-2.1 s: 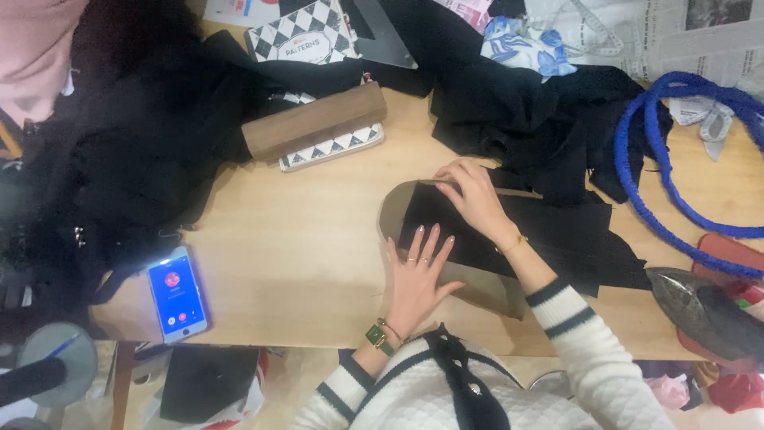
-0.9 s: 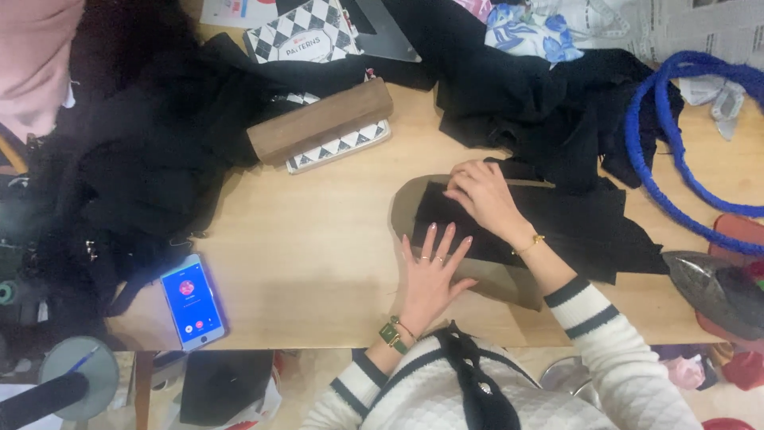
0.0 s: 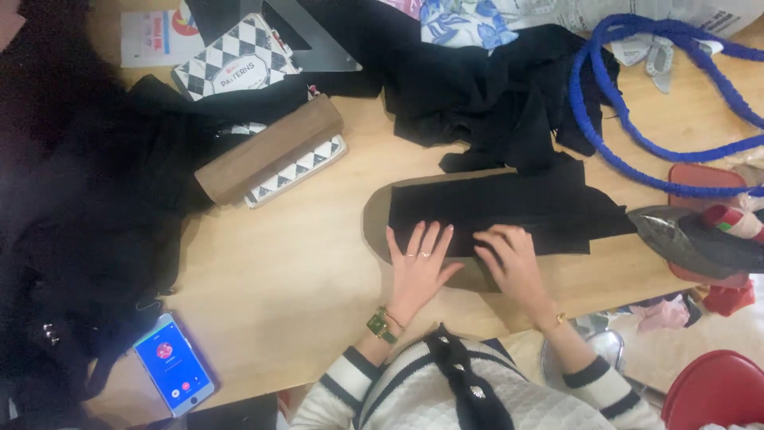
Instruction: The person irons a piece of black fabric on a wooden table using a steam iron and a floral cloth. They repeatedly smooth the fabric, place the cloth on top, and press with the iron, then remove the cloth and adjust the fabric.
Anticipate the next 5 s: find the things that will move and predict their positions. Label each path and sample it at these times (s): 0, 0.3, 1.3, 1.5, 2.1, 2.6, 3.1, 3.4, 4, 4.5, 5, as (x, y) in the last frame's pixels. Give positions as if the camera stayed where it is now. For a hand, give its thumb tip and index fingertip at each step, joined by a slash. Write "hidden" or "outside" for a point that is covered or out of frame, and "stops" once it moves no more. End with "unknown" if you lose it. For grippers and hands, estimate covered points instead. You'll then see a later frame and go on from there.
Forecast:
black fabric sleeve piece: (501, 211) (502, 214) (504, 226) (504, 226) (504, 226) (504, 226) (504, 226) (504, 226) (504, 226) (499, 223) (620, 229)
blue and white floral cloth: (467, 24) (467, 24) (467, 22) (462, 10) (539, 161) (542, 196) (570, 236) (561, 208) (521, 221) (524, 222) (527, 224)
left hand: (462, 263)/(450, 227) (257, 104)/(250, 96) (349, 128)/(324, 88) (350, 127)/(323, 88) (474, 147)/(482, 138) (570, 189)/(560, 197) (563, 208)/(553, 173) (502, 156)/(501, 152) (439, 241)/(442, 237) (477, 256)/(458, 224) (455, 265)/(427, 230)
right hand: (479, 248)/(476, 237) (475, 250)/(471, 237) (492, 54)/(487, 42) (486, 14)/(485, 14) (586, 125)/(572, 122) (555, 205)/(564, 186) (571, 189)/(563, 192) (600, 169)/(596, 161) (484, 274)/(489, 230) (530, 191)/(524, 194) (504, 212)/(496, 210)

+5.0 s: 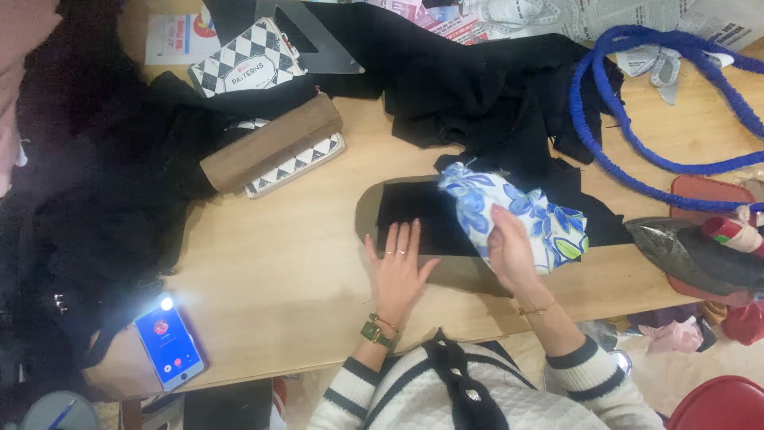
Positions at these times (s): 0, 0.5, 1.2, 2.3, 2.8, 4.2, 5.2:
blue and white floral cloth: (511, 219) (451, 221) (463, 221) (477, 225) (421, 212) (445, 194) (445, 194)
steam iron with red handle and blue hose: (710, 253) (710, 253) (710, 253) (634, 251) (482, 228) (412, 225) (436, 216)
left hand: (441, 258)/(417, 223) (404, 255)/(391, 238) (442, 253)/(423, 222) (433, 250)/(410, 217) (393, 252)/(372, 224) (315, 150)/(275, 119) (302, 151)/(276, 113)
right hand: (490, 206)/(482, 205) (419, 240)/(413, 223) (448, 250)/(445, 222) (624, 247)/(648, 219) (440, 232)/(466, 205) (358, 227)/(378, 202) (388, 223)/(411, 199)

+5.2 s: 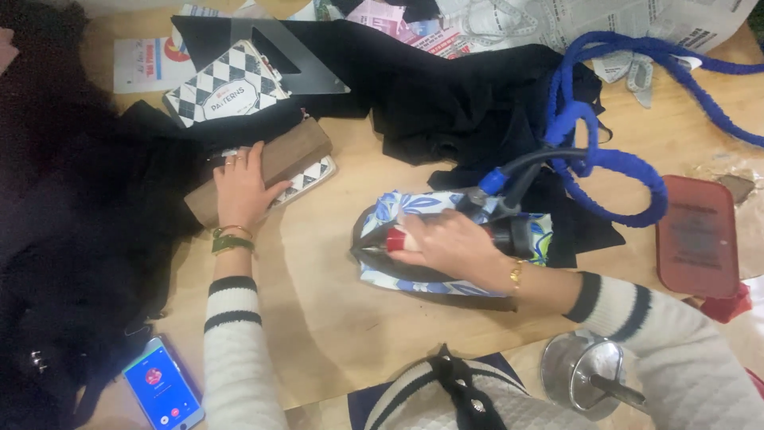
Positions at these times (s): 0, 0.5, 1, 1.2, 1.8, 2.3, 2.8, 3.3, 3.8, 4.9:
black fabric sleeve piece: (579, 233) (579, 233) (579, 233) (579, 233) (579, 233) (579, 233) (579, 233) (579, 233) (579, 233) (489, 234)
blue and white floral cloth: (454, 233) (454, 233) (454, 233) (454, 233) (454, 233) (454, 233) (454, 233) (454, 233) (474, 239) (499, 35)
steam iron with red handle and blue hose: (439, 247) (484, 248) (403, 253) (447, 250) (474, 256) (498, 268) (670, 271) (719, 255) (709, 254) (709, 254)
wooden block: (259, 172) (259, 171) (256, 173) (258, 172) (253, 175) (371, 214) (432, 254) (428, 255) (324, 189) (254, 158)
left hand: (290, 180)/(260, 143) (290, 180)/(262, 143) (289, 180)/(260, 143) (289, 180)/(260, 143) (278, 189)/(238, 165) (387, 251)/(342, 196) (451, 279)/(456, 228) (447, 278)/(449, 230) (345, 208)/(333, 160) (379, 243)/(369, 229)
right hand: (390, 257)/(410, 228) (443, 259)/(461, 232) (342, 262)/(365, 234) (390, 265)/(410, 235) (422, 272)/(435, 232) (455, 288)/(462, 242) (651, 267)/(659, 241) (711, 259)/(722, 217) (499, 314)/(491, 277) (499, 202)/(489, 185)

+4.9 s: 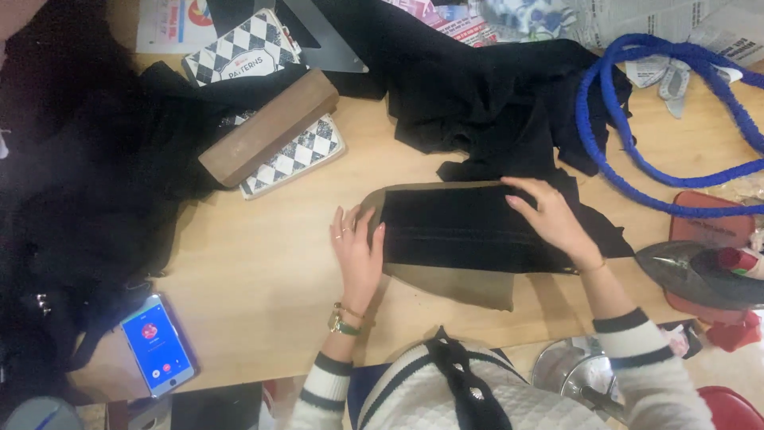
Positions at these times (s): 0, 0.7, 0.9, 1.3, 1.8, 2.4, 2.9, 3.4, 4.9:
black fabric sleeve piece: (495, 229) (487, 231) (462, 231) (441, 234) (426, 238) (416, 238) (484, 217) (468, 231) (491, 236)
left hand: (383, 226)/(375, 211) (366, 213)/(367, 214) (293, 223)/(294, 219) (260, 231)/(262, 229) (261, 230)/(260, 231) (254, 241)/(261, 233) (277, 241)/(276, 231) (308, 252)/(313, 247) (416, 322)/(413, 310)
right hand: (509, 197)/(501, 179) (543, 217)/(541, 198) (559, 222)/(558, 205) (551, 224)/(550, 209) (542, 224)/(540, 209) (516, 208)/(517, 194) (630, 234)/(632, 227) (561, 236)/(562, 222) (398, 287)/(380, 261)

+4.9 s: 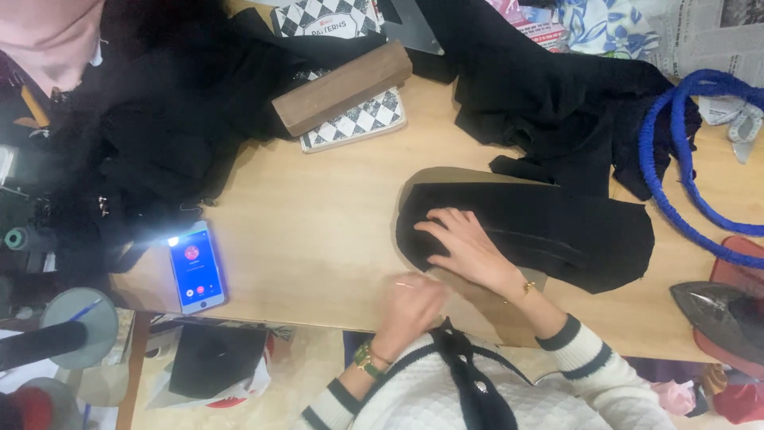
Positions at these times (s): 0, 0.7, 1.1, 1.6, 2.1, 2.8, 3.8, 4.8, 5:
black fabric sleeve piece: (531, 234) (527, 233) (534, 234) (545, 232) (545, 233) (516, 229) (560, 210) stops
left hand: (444, 297)/(443, 286) (401, 255)/(391, 244) (406, 251)/(415, 251) (408, 237)/(417, 224) (447, 231)/(429, 209) (373, 199)/(372, 189) (423, 212)/(422, 196) (440, 210)/(435, 193) (442, 212)/(441, 199)
right hand: (434, 261)/(421, 232) (451, 241)/(442, 232) (457, 231)/(455, 234) (492, 216)/(477, 211) (474, 213)/(455, 206) (557, 240)/(558, 239) (505, 223)/(498, 213) (455, 215)/(464, 200) (467, 215)/(466, 202)

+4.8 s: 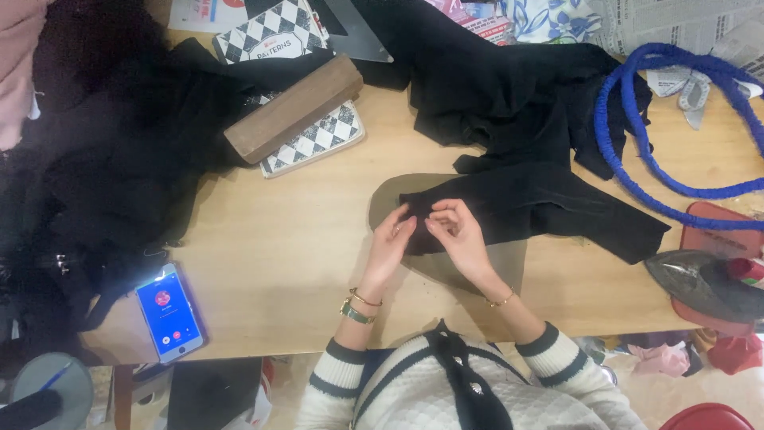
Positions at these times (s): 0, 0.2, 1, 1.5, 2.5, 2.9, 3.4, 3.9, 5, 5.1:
black fabric sleeve piece: (525, 205) (525, 205) (526, 205) (523, 209) (527, 219) (535, 219) (535, 226) (565, 231) (565, 244) (566, 244)
left hand: (412, 219)/(406, 202) (415, 221)/(413, 207) (413, 221)/(409, 216) (400, 217)/(397, 216) (408, 215)/(393, 203) (404, 217)/(407, 204) (445, 227)/(433, 226) (483, 216)/(473, 209) (488, 200)/(488, 193) (496, 207)/(491, 194)
right hand: (427, 223)/(434, 207) (439, 221)/(437, 208) (439, 217)/(437, 202) (458, 222)/(453, 215) (410, 234)/(408, 201) (429, 218)/(433, 206) (497, 189)/(501, 181) (513, 207)/(524, 201) (495, 192)/(498, 190) (493, 190)/(494, 189)

